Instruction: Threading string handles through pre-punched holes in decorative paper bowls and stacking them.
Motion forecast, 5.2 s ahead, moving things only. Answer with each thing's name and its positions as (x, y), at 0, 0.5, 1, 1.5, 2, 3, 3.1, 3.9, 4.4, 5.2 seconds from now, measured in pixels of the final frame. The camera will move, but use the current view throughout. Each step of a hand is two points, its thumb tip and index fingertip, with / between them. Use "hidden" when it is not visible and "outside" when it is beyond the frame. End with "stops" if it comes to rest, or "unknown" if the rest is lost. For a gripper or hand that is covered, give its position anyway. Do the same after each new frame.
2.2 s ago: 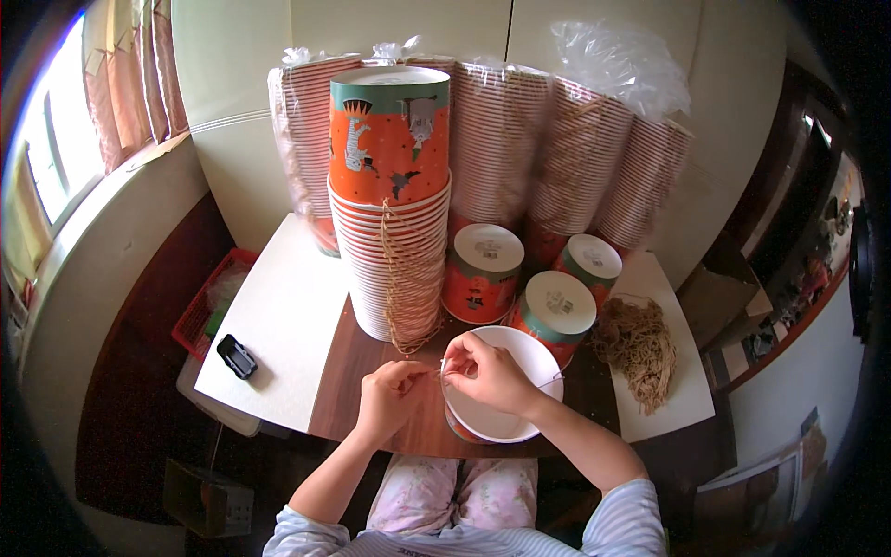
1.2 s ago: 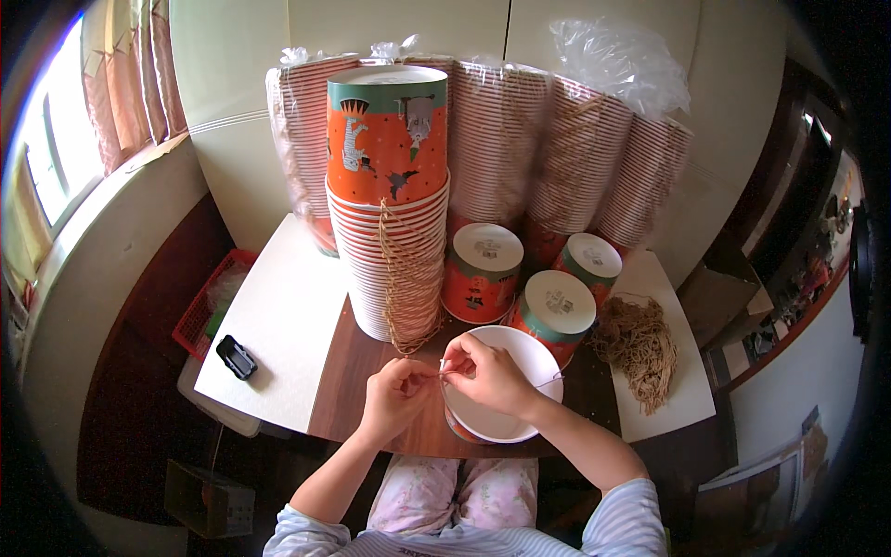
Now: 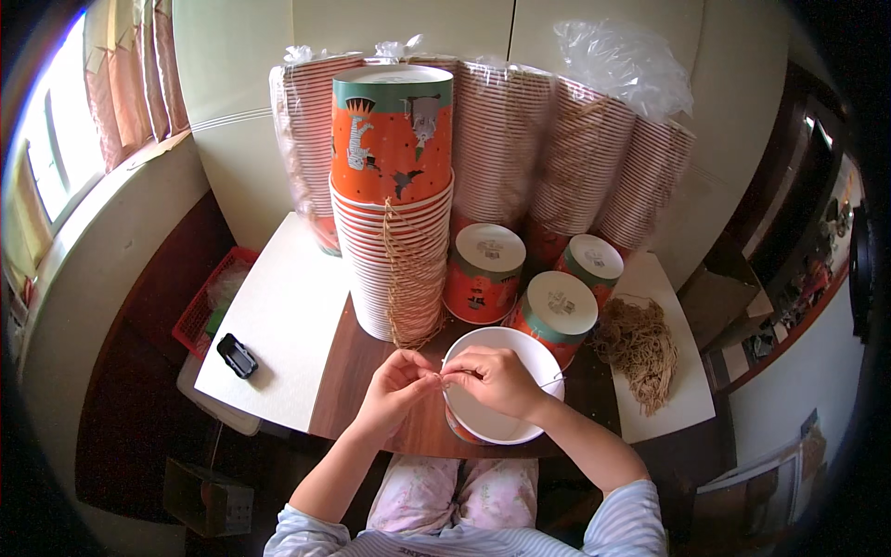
orange and green paper bowl: (503, 390) (499, 391) (494, 391) (492, 391) (491, 391) (491, 389) (491, 390) (481, 368) (478, 367) (487, 365)
thin tan string: (440, 376) (439, 383) (445, 384) (440, 375) (439, 379) (442, 435) (440, 436) (445, 421) (464, 435) (469, 424)
left hand: (432, 377)/(425, 366) (422, 378)/(419, 371) (440, 387)/(438, 381) (435, 380)/(435, 369) (418, 379)/(421, 365) (419, 424)/(418, 412) (419, 426)/(418, 416) (449, 438)/(452, 438) (432, 421)/(433, 423) (459, 425)/(466, 427)
right hand: (449, 378)/(447, 372) (455, 379)/(455, 373) (455, 378)/(454, 374) (452, 381)/(449, 375) (451, 384)/(450, 379) (451, 467)/(446, 460) (450, 470)/(444, 464) (473, 446)/(474, 445) (494, 440)/(495, 443) (472, 437)/(480, 444)

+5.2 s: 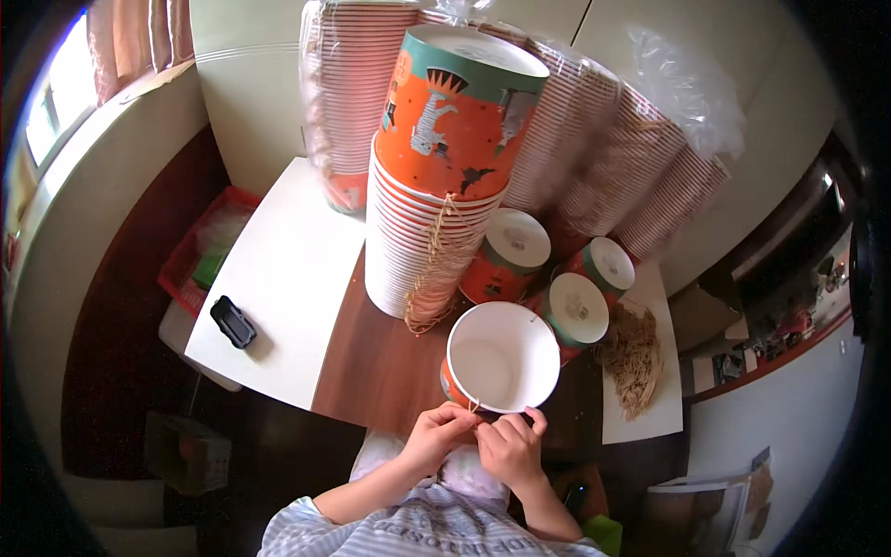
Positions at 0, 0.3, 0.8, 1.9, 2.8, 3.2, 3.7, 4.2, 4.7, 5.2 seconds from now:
orange and green paper bowl: (501, 359) (501, 357) (501, 352) (511, 349) (505, 12) (472, 82) (466, 103) stops
orange and green paper bowl: (574, 315) (574, 315) (574, 315) (574, 315) (574, 315) (574, 315) (574, 315) (574, 315) (561, 329) (558, 327)
left hand: (467, 415)/(474, 417) (467, 403)/(473, 406) (469, 397)/(478, 400) (426, 365)/(452, 345) (354, 26)/(371, 30) (373, 96)/(383, 97) (366, 118)/(374, 116) (366, 127)/(371, 124) (382, 343)/(376, 329) (420, 406)/(417, 395)
right hand: (479, 428)/(485, 436) (479, 439)/(481, 449) (475, 439)/(479, 447) (520, 403)/(523, 390) (549, 108)/(566, 55) (510, 126)/(531, 89) (503, 152)/(517, 115) (493, 157)/(507, 117) (544, 324)/(565, 290) (559, 342)/(571, 336)

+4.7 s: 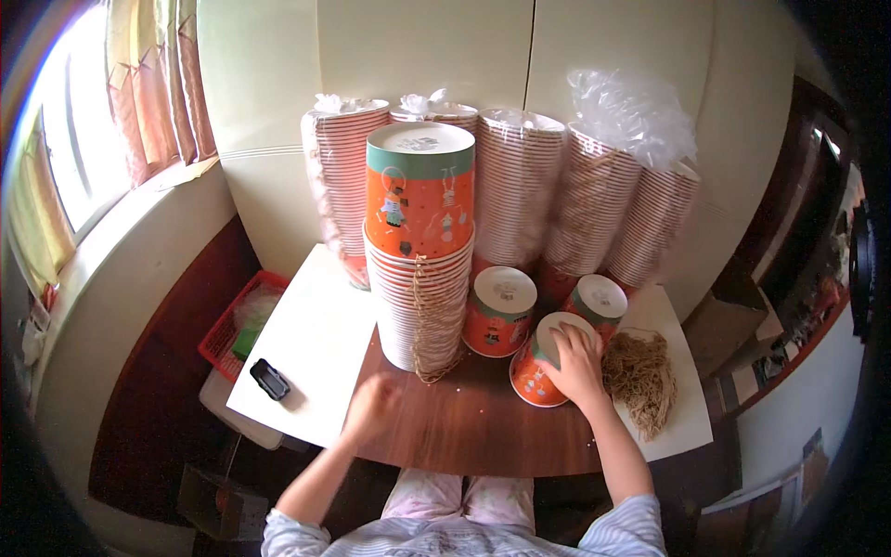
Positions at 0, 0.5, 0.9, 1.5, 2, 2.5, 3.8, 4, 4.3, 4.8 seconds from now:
orange and green paper bowl: (548, 361) (550, 361) (548, 403) (474, 420) (482, 410) (492, 405) (491, 404) (490, 404) (496, 406) (497, 404)
left hand: (394, 391)/(388, 381) (434, 447)/(430, 437) (435, 445)/(430, 433) (430, 463)/(425, 417) (467, 463)/(446, 412) (476, 458)/(456, 413) (476, 458)/(458, 415) (475, 456)/(457, 416) (475, 460)/(455, 412) (473, 455)/(449, 407)
right hand: (534, 360)/(548, 326) (554, 374)/(564, 367) (585, 402)/(576, 384) (520, 439)/(513, 431) (518, 450)/(524, 433) (522, 446)/(527, 433) (528, 443)/(530, 432) (570, 410)/(575, 397) (595, 380)/(603, 379) (636, 335)/(633, 337)

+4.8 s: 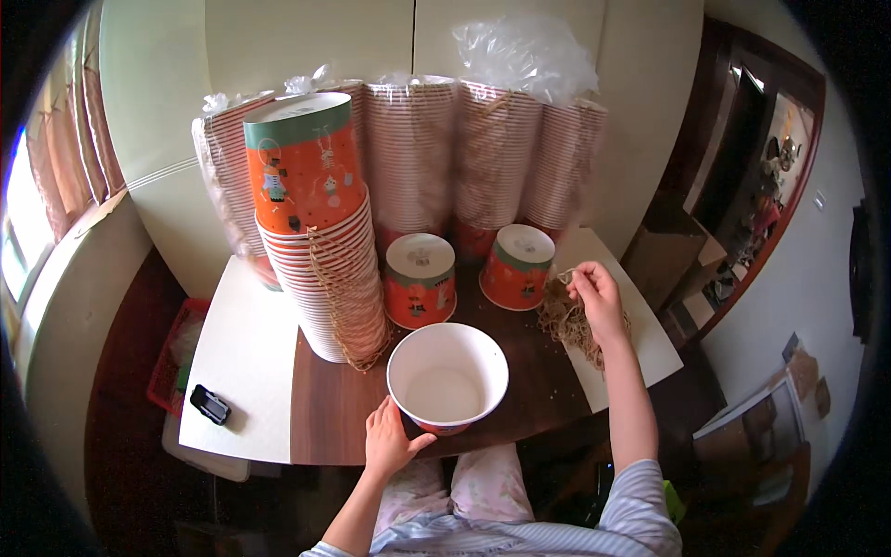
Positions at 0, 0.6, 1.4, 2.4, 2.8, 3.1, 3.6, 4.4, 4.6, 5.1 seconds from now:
thin tan string: (565, 274) (464, 323) (451, 341) (409, 343) (400, 363) (395, 382) (401, 400) (400, 406) (399, 404) (393, 403)
left hand: (435, 437)/(396, 392) (386, 390)/(379, 371) (437, 356)/(439, 344) (404, 348)/(400, 344) (394, 366)/(389, 362) (392, 387)/(384, 380) (408, 415)/(388, 393) (410, 416)/(391, 394) (410, 415)/(390, 394) (395, 416)/(388, 398)
right hand: (575, 274)/(572, 276) (472, 320)/(468, 323) (444, 346)/(441, 340) (417, 348)/(417, 339) (410, 366)/(405, 359) (409, 384)/(406, 381) (411, 399)/(410, 397) (411, 403)/(408, 401) stops

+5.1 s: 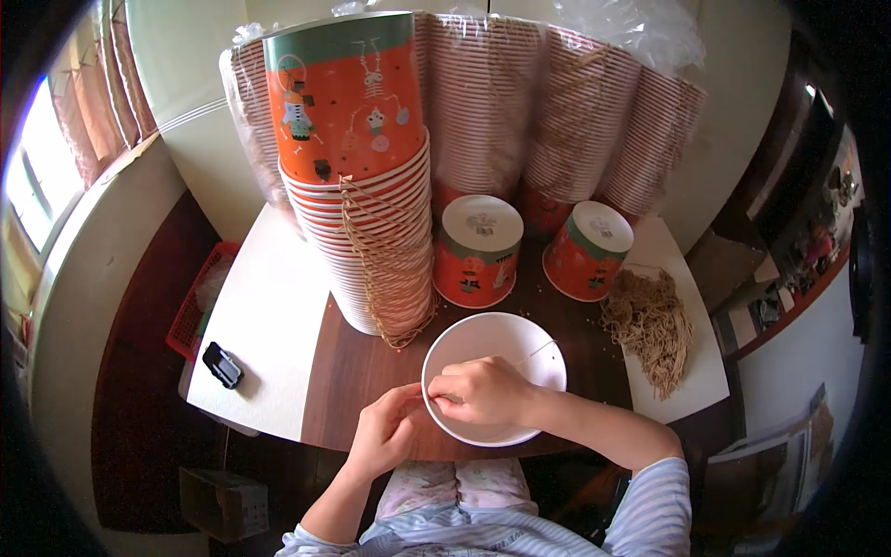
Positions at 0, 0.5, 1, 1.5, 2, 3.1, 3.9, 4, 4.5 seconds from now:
thin tan string: (426, 397) (427, 399) (434, 396) (438, 386) (442, 385) (427, 387) stops
left hand: (425, 412)/(421, 389) (416, 408)/(418, 395) (375, 409)/(379, 411) (430, 388)/(434, 372) (434, 394)/(434, 389) (423, 397)/(415, 380) (407, 397)/(403, 389) (417, 408)/(412, 398) (417, 406)/(414, 398)
right hand: (440, 399)/(437, 394) (441, 398)/(436, 394) (453, 394)/(449, 387) (466, 385)/(455, 377) (460, 395)/(450, 381) (435, 401)/(439, 378) (431, 390)/(434, 375) stops

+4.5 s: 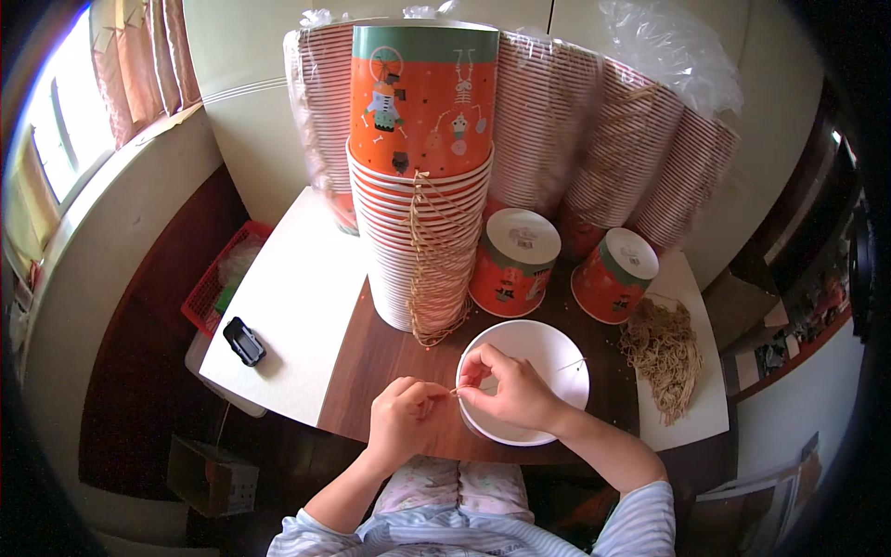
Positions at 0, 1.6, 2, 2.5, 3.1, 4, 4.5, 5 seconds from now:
right hand: (462, 391)/(466, 373) (462, 392)/(465, 383) (460, 404)/(455, 394) (459, 393)/(460, 387) (461, 385)/(461, 381) stops

